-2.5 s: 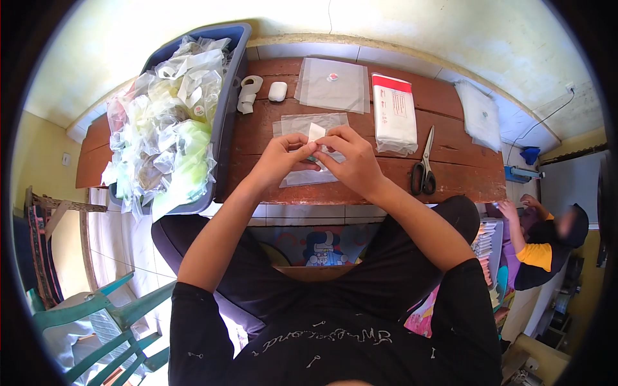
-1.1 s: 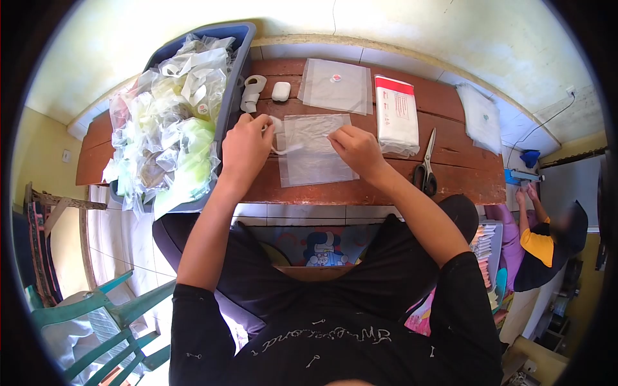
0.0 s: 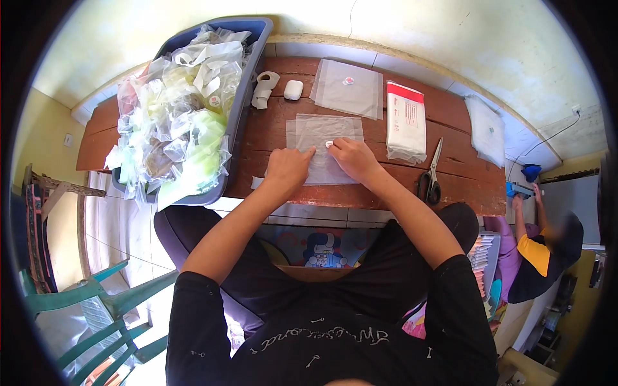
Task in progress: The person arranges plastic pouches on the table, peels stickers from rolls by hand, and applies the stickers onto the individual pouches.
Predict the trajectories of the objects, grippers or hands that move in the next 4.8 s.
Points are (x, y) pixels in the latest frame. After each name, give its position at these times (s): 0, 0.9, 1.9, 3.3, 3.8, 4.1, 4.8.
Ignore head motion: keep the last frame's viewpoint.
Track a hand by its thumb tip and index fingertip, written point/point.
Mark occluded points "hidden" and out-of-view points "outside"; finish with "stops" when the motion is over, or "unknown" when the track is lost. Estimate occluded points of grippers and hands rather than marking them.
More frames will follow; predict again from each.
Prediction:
clear plastic pouch: (328, 149) (328, 149) (331, 150) (363, 100) (360, 92) (374, 88) (352, 70)
round red and white sticker: (329, 144) (330, 144) (330, 145) (360, 96) (360, 87) (360, 81) (359, 63)
right hand: (335, 155)/(335, 151) (334, 156)/(334, 152) (352, 144)/(364, 125) (386, 97)/(379, 91) (381, 101)/(388, 83) (388, 85)/(395, 64) (388, 84)/(388, 62)

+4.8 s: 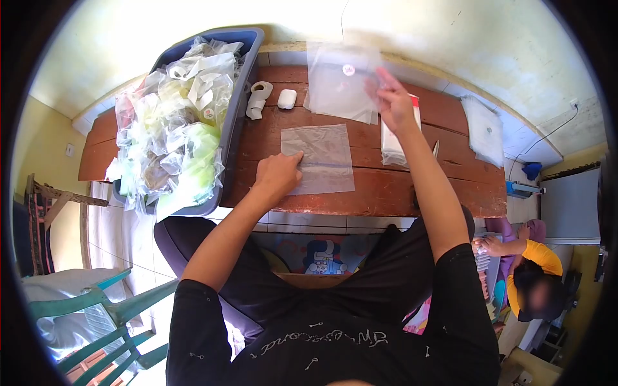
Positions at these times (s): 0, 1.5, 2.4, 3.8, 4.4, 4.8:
white sticker backing strip: hidden (333, 166) (256, 145) (311, 148) (311, 156) (308, 155)
clear plastic pouch: (343, 77) (345, 95) stops
round red and white sticker: (349, 69) (345, 85) stops
left hand: (294, 172)/(301, 154) (322, 162)/(315, 140) (282, 163)/(284, 154) (315, 147)/(312, 130) (323, 164)/(312, 145) (322, 163)/(310, 149)
right hand: (380, 89)/(379, 67) (330, 154)/(324, 142) (348, 166)/(348, 148) (321, 153)/(320, 139) (324, 155)/(322, 149) (320, 157)/(318, 147)

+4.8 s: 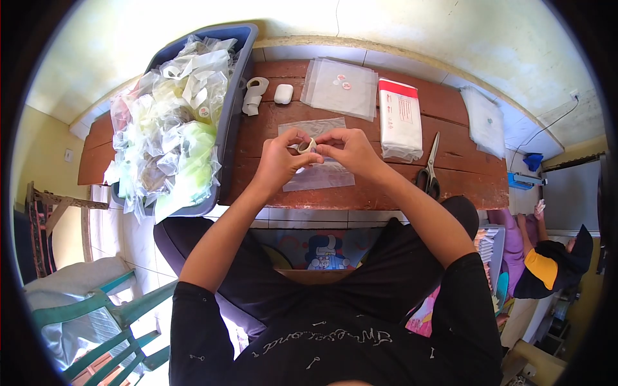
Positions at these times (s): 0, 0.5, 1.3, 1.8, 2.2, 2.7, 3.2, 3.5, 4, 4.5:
white sticker backing strip: (306, 150) (309, 133) (319, 137) (314, 141) (315, 161) (314, 165) (308, 151) (312, 151) (308, 148) (303, 156)
left hand: (321, 158)/(308, 144) (317, 147)/(308, 129) (321, 144)/(324, 140) (312, 141)/(316, 140) (314, 144)/(317, 144) (316, 148)/(317, 147) (313, 145)/(311, 143) (315, 149)/(315, 150) (314, 159)/(317, 157) (306, 152)/(308, 153)
right hand: (318, 152)/(315, 141) (324, 136)/(322, 118) (332, 126)/(331, 120) (320, 142)/(320, 132) (322, 145)/(321, 139) (322, 148)/(322, 143) (323, 147)/(322, 141) (322, 152)/(321, 147) (319, 162)/(326, 161) (324, 147)/(326, 143)

